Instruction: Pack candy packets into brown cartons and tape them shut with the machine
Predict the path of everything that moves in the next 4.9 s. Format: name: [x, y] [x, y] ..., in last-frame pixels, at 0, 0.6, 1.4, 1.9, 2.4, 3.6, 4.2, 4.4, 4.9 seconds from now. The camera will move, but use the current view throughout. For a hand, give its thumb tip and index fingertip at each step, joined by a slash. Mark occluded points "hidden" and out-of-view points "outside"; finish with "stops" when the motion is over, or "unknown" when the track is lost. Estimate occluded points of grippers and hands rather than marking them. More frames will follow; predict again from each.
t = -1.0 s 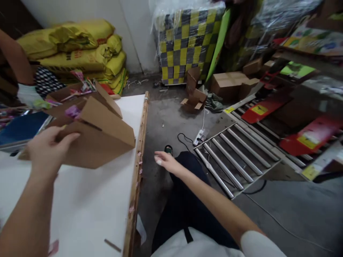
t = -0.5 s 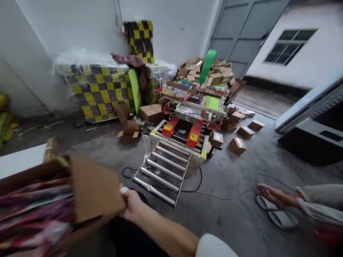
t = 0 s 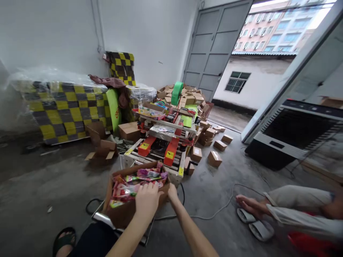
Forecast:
brown carton of candy packets: [137, 193] [143, 194] [143, 187] [144, 187] [144, 187] [141, 187] [146, 191] [147, 191] [145, 182]
left hand: [158, 189]/[156, 189] [123, 196]/[116, 194] [138, 191]/[134, 193] [153, 207]/[151, 184] [158, 206]/[148, 189] [156, 206]/[148, 188] [144, 210]/[141, 191] [141, 213]/[132, 182] [153, 194]/[137, 177]

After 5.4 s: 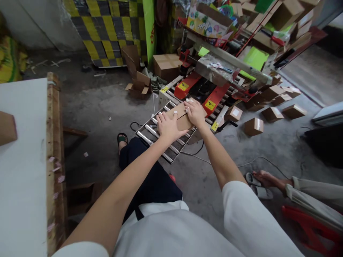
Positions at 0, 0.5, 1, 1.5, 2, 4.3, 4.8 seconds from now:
brown carton of candy packets: [180, 119] [187, 114] [188, 113] [189, 112] [194, 97] hidden hidden
brown carton of candy packets: [6, 128] [6, 128] [6, 128] hidden hidden [16, 108] [148, 113]
left hand: [188, 130]/[174, 112] [177, 120]/[173, 110] [177, 126]/[173, 112] [176, 127]/[175, 120] [185, 123]/[184, 114] unknown
right hand: [186, 106]/[183, 102] [176, 122]/[175, 113] [172, 126]/[177, 111] [173, 133]/[176, 114] [185, 112]/[188, 97] [2, 96]/[9, 115] [181, 100]/[179, 94]

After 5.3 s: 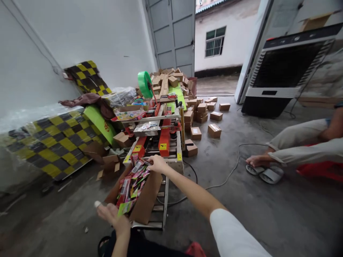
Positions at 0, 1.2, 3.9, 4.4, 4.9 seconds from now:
brown carton of candy packets: [137, 189] [136, 194] hidden hidden [140, 177]
left hand: [123, 200]/[105, 194] [149, 186]/[144, 174] unknown
right hand: [147, 169]/[148, 164] [138, 170]/[141, 169] unknown

